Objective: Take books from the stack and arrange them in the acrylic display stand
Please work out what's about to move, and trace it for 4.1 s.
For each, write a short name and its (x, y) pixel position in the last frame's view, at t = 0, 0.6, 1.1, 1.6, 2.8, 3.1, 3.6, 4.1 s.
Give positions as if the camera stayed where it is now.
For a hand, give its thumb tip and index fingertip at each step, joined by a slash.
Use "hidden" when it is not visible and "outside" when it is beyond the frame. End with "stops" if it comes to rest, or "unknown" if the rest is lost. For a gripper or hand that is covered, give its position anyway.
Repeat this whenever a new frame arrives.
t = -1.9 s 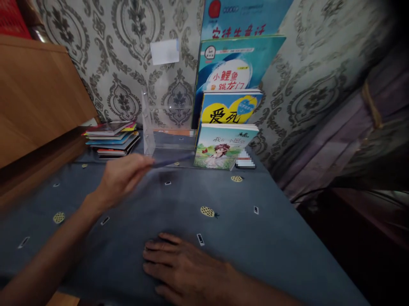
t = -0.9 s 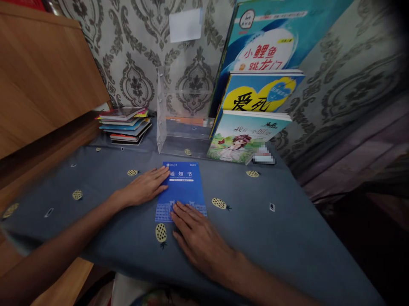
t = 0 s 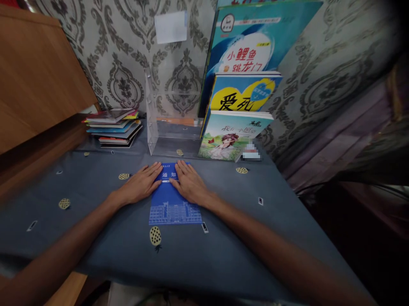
left hand: (161, 182)/(163, 167) (162, 189)/(168, 172) (169, 221)/(180, 195) (192, 251)/(207, 219) (173, 193)/(177, 176) (171, 181)/(171, 167) (168, 177)/(166, 165) (168, 173)/(158, 166)
right hand: (170, 179)/(174, 165) (177, 177)/(180, 165) (177, 177)/(180, 164) (176, 178)/(178, 165) (180, 177)/(180, 165) (177, 180)/(177, 167) (170, 208)/(166, 189) (175, 211)/(172, 197)

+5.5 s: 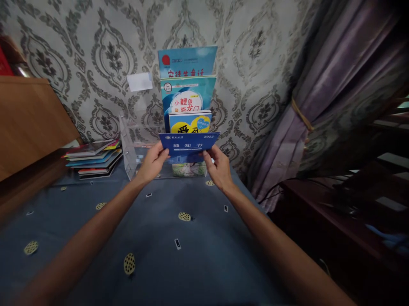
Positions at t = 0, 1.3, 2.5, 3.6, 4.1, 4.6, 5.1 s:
blue notice booklet: (188, 149) (191, 158) stops
illustrated novel with blue front and brown back: (89, 148) (89, 148) (89, 148) (89, 148) (90, 148) (87, 155) (96, 200)
left hand: (170, 150)/(176, 143) (173, 159)/(172, 155) (173, 160)/(174, 159) (131, 252)/(148, 242) (93, 157)/(97, 149) (90, 167)/(94, 166) (94, 187)/(95, 182)
right hand: (203, 151)/(198, 151) (208, 161)/(207, 157) (208, 164)/(203, 159) (189, 178)/(194, 190) stops

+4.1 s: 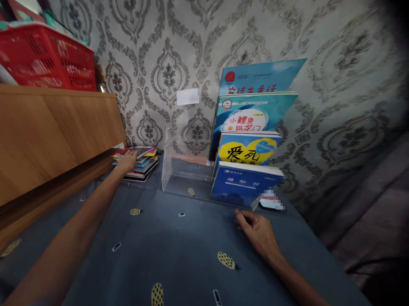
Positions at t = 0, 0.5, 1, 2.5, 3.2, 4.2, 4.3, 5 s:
illustrated novel with blue front and brown back: (134, 153) (131, 159) (131, 204) (174, 257) stops
left hand: (135, 161)/(139, 155) (132, 171)/(134, 170) (131, 191)/(132, 186) (157, 213)/(165, 198) (158, 214)/(167, 203) (137, 241)/(156, 236) (135, 249)/(154, 244) (110, 300)/(139, 293)
right hand: (234, 210)/(237, 225) (234, 210)/(237, 226) (232, 211)/(233, 225) (155, 239)/(156, 219) (188, 237)/(190, 214) stops

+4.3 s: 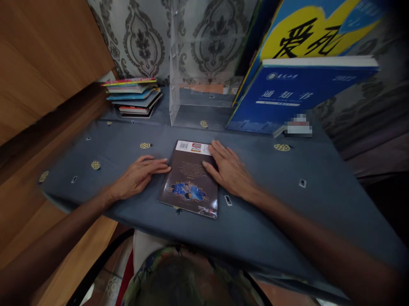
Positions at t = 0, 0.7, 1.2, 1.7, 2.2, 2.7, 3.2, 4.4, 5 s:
illustrated novel with blue front and brown back: (191, 176) (191, 176) (191, 176) (191, 176) (191, 176) (191, 176) (191, 176) (190, 177) (188, 234)
left hand: (153, 173)/(170, 168) (140, 205)/(163, 200) (178, 213)/(204, 216) (194, 211)/(224, 217) (208, 152)/(220, 145) (208, 153)/(224, 149) (205, 158)/(223, 159) (187, 224)/(214, 226) (150, 243)/(185, 237)
right hand: (203, 163)/(203, 145) (202, 163)/(202, 145) (203, 162)/(205, 145) (209, 153)/(203, 145) (229, 135)/(218, 128) (226, 136)/(216, 130) (220, 146)/(208, 141) (208, 176)/(197, 168) (213, 256)/(195, 241)

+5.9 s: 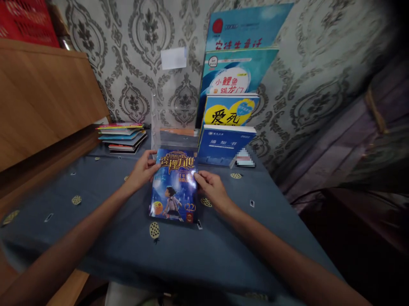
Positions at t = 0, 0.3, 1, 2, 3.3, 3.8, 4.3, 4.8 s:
illustrated novel with blue front and brown back: (174, 184) (174, 193) stops
left hand: (163, 164)/(159, 155) (160, 178)/(160, 175) (160, 175)/(163, 170) (158, 174)/(164, 170) (183, 190)/(192, 180) (185, 200)/(199, 197) (184, 218)/(199, 219) (181, 218)/(196, 220)
right hand: (192, 173)/(194, 183) (190, 184)/(192, 183) (188, 185)/(186, 186) (179, 183)/(180, 171) (191, 169)/(184, 164) (190, 170)/(183, 166) (190, 170)/(183, 166) (182, 182)/(179, 171)

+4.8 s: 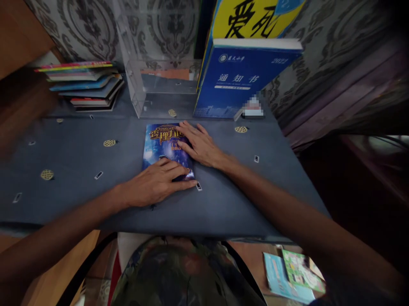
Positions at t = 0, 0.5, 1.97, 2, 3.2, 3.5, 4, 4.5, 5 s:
illustrated novel with blue front and brown back: (169, 153) (169, 153) (169, 153) (169, 153) (161, 152) (160, 150) (161, 148) (162, 148) (153, 151)
left hand: (179, 183)/(196, 183) (171, 202)/(183, 190) (135, 201)/(151, 188) (135, 201)/(151, 188) (182, 164)/(180, 155) (181, 161)/(176, 157) (180, 155)/(175, 158) (179, 155)/(175, 157) (180, 162)/(173, 158)
right hand: (177, 143)/(172, 129) (183, 176)/(175, 153) (152, 139)/(145, 129) (154, 136)/(148, 127) (203, 128)/(190, 128) (206, 127)/(193, 127) (208, 125)/(194, 128) (201, 137)/(191, 136) (191, 140)/(181, 140)

